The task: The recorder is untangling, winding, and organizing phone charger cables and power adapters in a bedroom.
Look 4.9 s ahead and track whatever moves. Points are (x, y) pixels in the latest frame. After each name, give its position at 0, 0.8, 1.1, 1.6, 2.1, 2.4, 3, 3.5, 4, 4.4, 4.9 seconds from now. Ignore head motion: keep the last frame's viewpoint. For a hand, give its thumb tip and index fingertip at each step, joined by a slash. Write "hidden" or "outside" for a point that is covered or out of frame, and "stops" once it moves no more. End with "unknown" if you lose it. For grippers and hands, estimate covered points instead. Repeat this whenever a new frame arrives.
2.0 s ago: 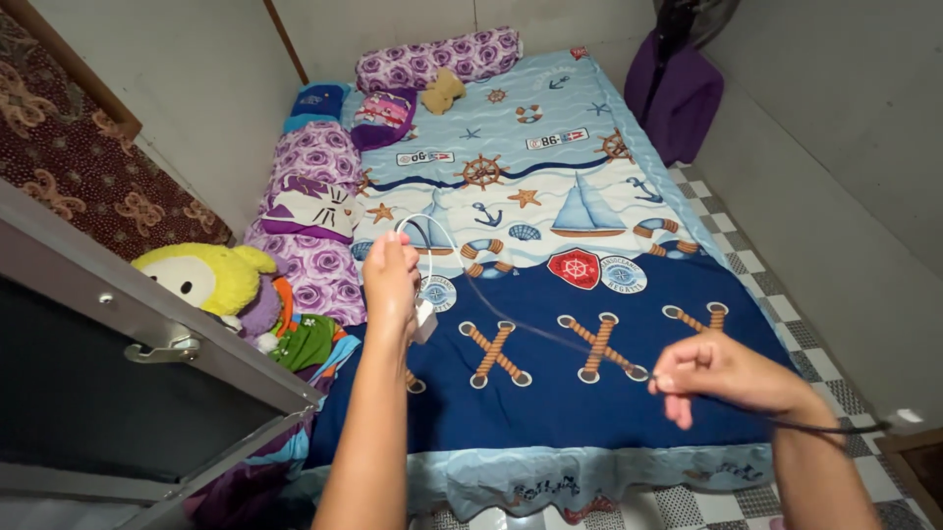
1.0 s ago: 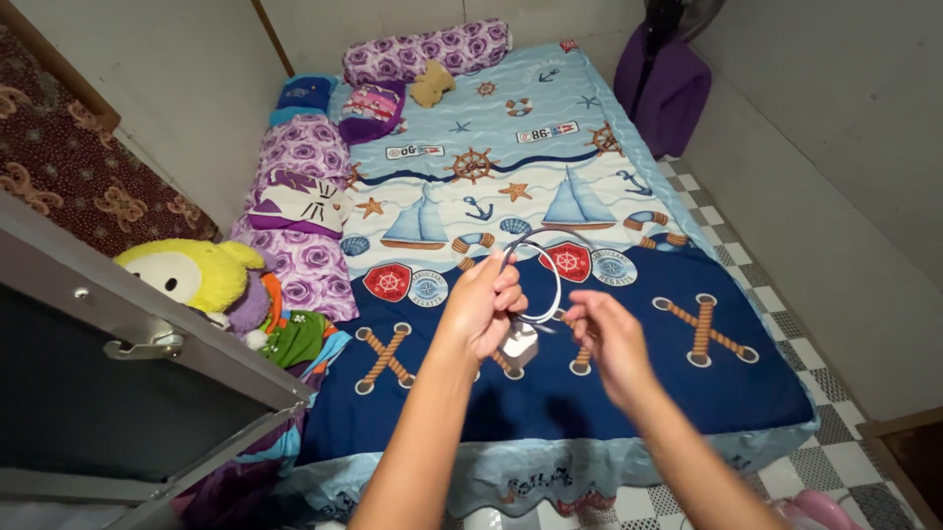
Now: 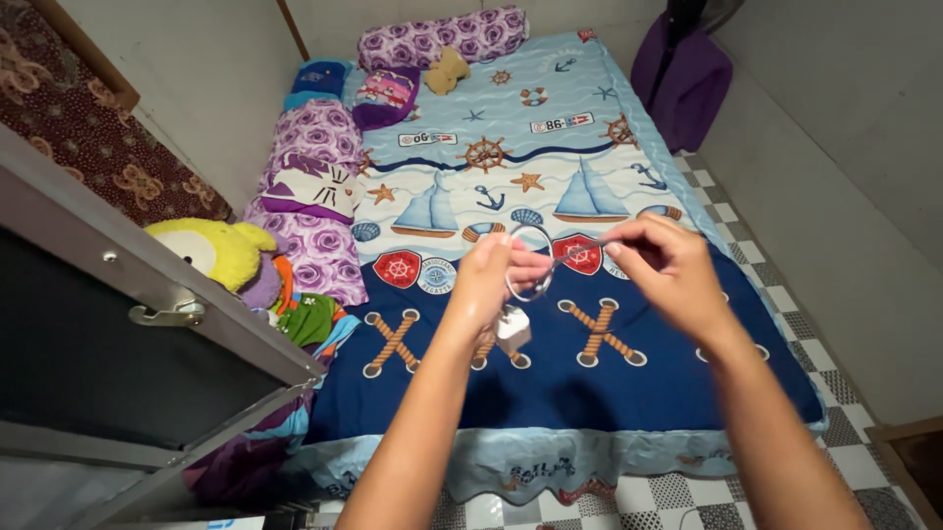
white charger with cable: (517, 302) (514, 292) (541, 327) (555, 329) (561, 319) (554, 306) (552, 309) (551, 309) (555, 303) stops
left hand: (507, 237)/(527, 247) (498, 233)/(515, 241) (537, 246)/(558, 260) (564, 260)/(589, 278) (554, 252)/(570, 268) (538, 242)/(555, 253) (537, 243)/(555, 252) (540, 251)/(556, 251) (538, 248)/(554, 244) (540, 250)/(558, 247) (543, 252)/(559, 254)
right hand: (612, 247)/(610, 239) (621, 353)/(620, 336) (588, 333)/(597, 320) (595, 274)/(603, 269) (595, 258)/(600, 235) (558, 331)/(572, 309) (569, 324)/(568, 309) (572, 324)/(571, 308) (577, 317)/(576, 305) (572, 325)/(571, 309) (602, 304)/(623, 265)

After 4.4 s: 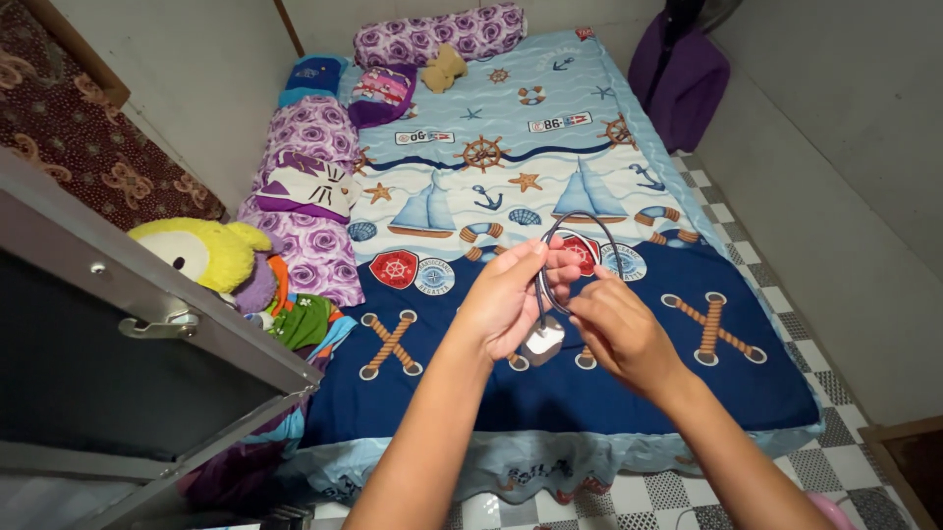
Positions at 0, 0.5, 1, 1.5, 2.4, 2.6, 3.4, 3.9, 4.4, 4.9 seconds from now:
white charger with cable: (553, 305) (560, 305) (543, 304) (539, 305) (538, 283) (540, 288) (503, 281) (467, 272) (491, 285) (527, 297)
left hand: (541, 248)/(559, 245) (545, 249)/(560, 252) (530, 245)/(551, 246) (526, 249)/(545, 250) (530, 227)/(540, 231) (530, 230)/(541, 233) (494, 225)/(503, 226) (456, 219)/(468, 217) (482, 224)/(503, 226) (521, 243)/(543, 248)
right hand: (573, 324)/(572, 307) (603, 303)/(624, 263) (576, 320)/(566, 308) (577, 327)/(563, 314) (581, 300)/(574, 289) (569, 306)/(589, 278) (623, 307)/(615, 303) (672, 342)/(639, 304) (546, 285)/(551, 286) (569, 216)/(572, 221)

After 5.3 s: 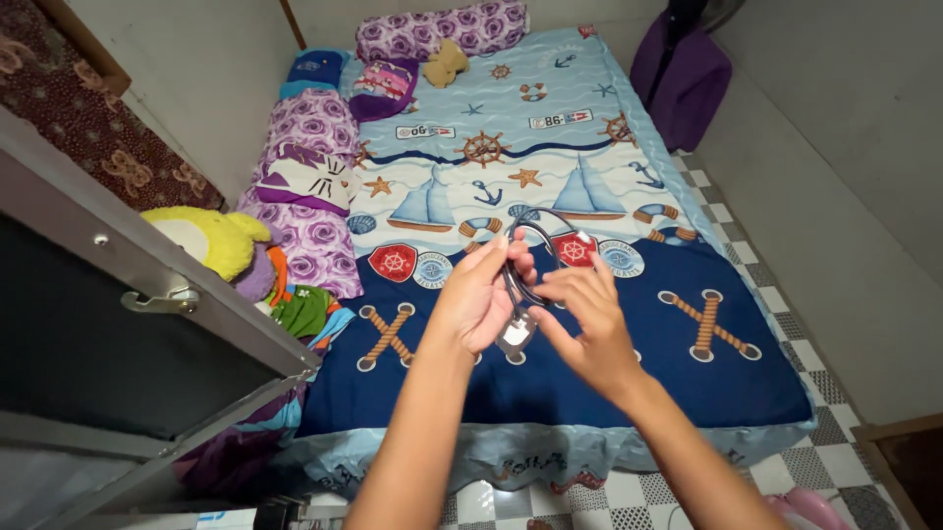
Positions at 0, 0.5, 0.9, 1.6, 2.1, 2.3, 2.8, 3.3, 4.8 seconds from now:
white charger with cable: (523, 297) (522, 306) (523, 306) (523, 303) (524, 305) (524, 304) (535, 305) (535, 296) (529, 261)
left hand: (501, 238)/(521, 235) (506, 252)/(522, 249) (507, 252)/(524, 254) (505, 253)/(522, 247) (509, 258)/(525, 251) (513, 260)/(529, 252) (534, 265)/(551, 256) (526, 254)/(541, 243) (512, 220)/(521, 201)
right hand: (537, 312)/(539, 290) (542, 322)/(550, 316) (546, 326)/(546, 315) (546, 321)/(546, 309) (549, 319)/(549, 309) (549, 321)/(549, 311) (583, 239)/(574, 212) (569, 255)/(565, 252) (556, 277)/(525, 280)

